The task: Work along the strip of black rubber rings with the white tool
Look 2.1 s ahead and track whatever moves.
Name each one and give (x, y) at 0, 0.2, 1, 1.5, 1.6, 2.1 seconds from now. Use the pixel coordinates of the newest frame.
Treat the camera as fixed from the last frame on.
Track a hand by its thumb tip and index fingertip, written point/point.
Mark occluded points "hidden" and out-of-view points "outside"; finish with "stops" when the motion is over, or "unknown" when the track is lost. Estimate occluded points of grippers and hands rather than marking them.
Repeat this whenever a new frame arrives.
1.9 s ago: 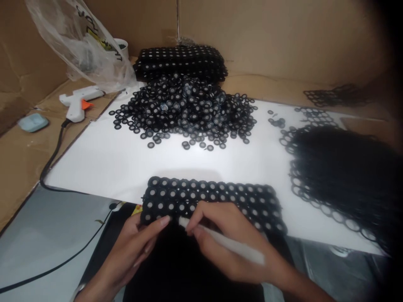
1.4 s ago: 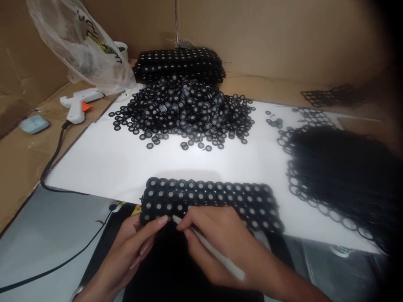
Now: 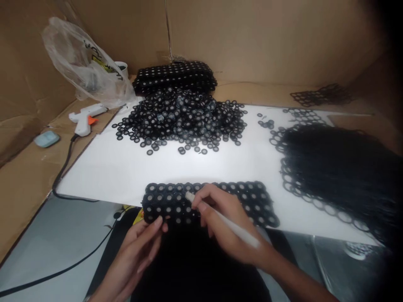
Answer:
left hand: (162, 216)/(161, 232) (162, 220)/(164, 225) (159, 226)/(157, 228) (159, 228)/(157, 231) (159, 228)/(157, 231) (157, 233)/(153, 234)

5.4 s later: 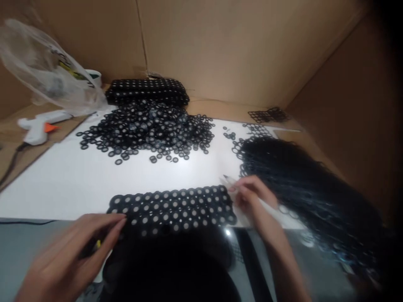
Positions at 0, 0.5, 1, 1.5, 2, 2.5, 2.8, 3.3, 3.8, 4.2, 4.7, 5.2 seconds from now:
white pen-shaped craft knife: (253, 200) (257, 196) (209, 194) (185, 206) (187, 207) (185, 208) (185, 210) (180, 213) (185, 208) (206, 204) (178, 196) (173, 200)
strip of black rubber rings: (173, 212) (173, 212) (162, 209) (173, 212) (176, 213) (178, 212) (177, 212) (179, 213) (179, 210) (180, 203) stops
right hand: (239, 185)/(237, 188) (238, 183)/(236, 186) (195, 189)/(193, 184) (175, 207)/(172, 200) (177, 208)/(172, 206) (177, 209)/(172, 209) (177, 212)/(172, 209) (176, 216)/(168, 212) (181, 208)/(173, 211) (196, 196)/(189, 205) (169, 201)/(166, 200) (170, 204)/(164, 203)

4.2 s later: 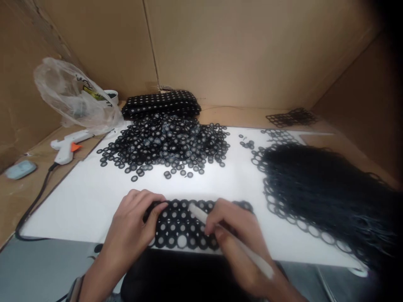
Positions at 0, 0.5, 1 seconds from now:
white pen-shaped craft knife: (229, 237) (194, 220) (189, 222)
left hand: (164, 203)/(165, 203) (166, 208)/(168, 201) (172, 207)/(166, 209)
right hand: (216, 226)/(208, 237) (185, 226)/(181, 225) (185, 227)/(179, 226)

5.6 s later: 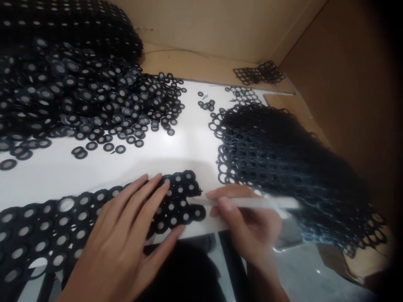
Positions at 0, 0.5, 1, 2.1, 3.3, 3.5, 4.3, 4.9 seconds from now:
white pen-shaped craft knife: (244, 202) (231, 232) (226, 240) (226, 270) outside outside (215, 267) (225, 286)
strip of black rubber rings: (107, 222) (104, 234) (103, 236) (96, 242) (96, 241) (98, 240) (92, 246) (94, 248)
left hand: (169, 221)/(171, 189) (163, 238)/(165, 201) (148, 250)/(164, 232) (136, 262)/(156, 247) (133, 262)/(154, 249) (135, 255)/(153, 248) (147, 247)/(150, 247) (134, 252)/(151, 241)
right hand: (220, 197)/(209, 199) (206, 224)/(201, 231) (206, 229)/(192, 236) (205, 247)/(198, 251) (197, 275)/(182, 285) (249, 289)/(226, 276) (190, 265)/(167, 269) (203, 260)/(177, 265)

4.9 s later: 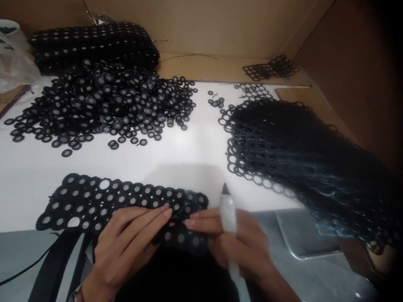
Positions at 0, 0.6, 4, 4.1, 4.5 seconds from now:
white pen-shaped craft knife: (232, 247) (231, 238) hidden (105, 233) (55, 256)
strip of black rubber rings: (130, 211) (127, 214) (145, 213) (147, 214) (149, 213)
left hand: (156, 224)/(170, 212) (156, 232)/(169, 219) (54, 248)/(66, 242) (55, 246)/(68, 240) (55, 238)/(72, 235)
right hand: (213, 229)/(192, 229) (213, 223)/(204, 244) unknown

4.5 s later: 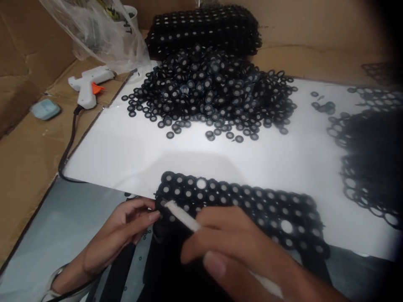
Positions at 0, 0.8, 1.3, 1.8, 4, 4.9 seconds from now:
white pen-shaped craft knife: (217, 245) (209, 261) (200, 259) (244, 230) (250, 204) (260, 197)
left hand: (158, 211)/(158, 209) (157, 215)/(158, 212) (155, 219)/(152, 219) (153, 213)/(158, 209) (130, 232)/(127, 230) unknown
right hand: (205, 253)/(184, 265) (196, 265)/(211, 273) (184, 257)/(199, 268) (233, 228)/(254, 272) (288, 159)/(234, 208) (284, 157)/(251, 194)

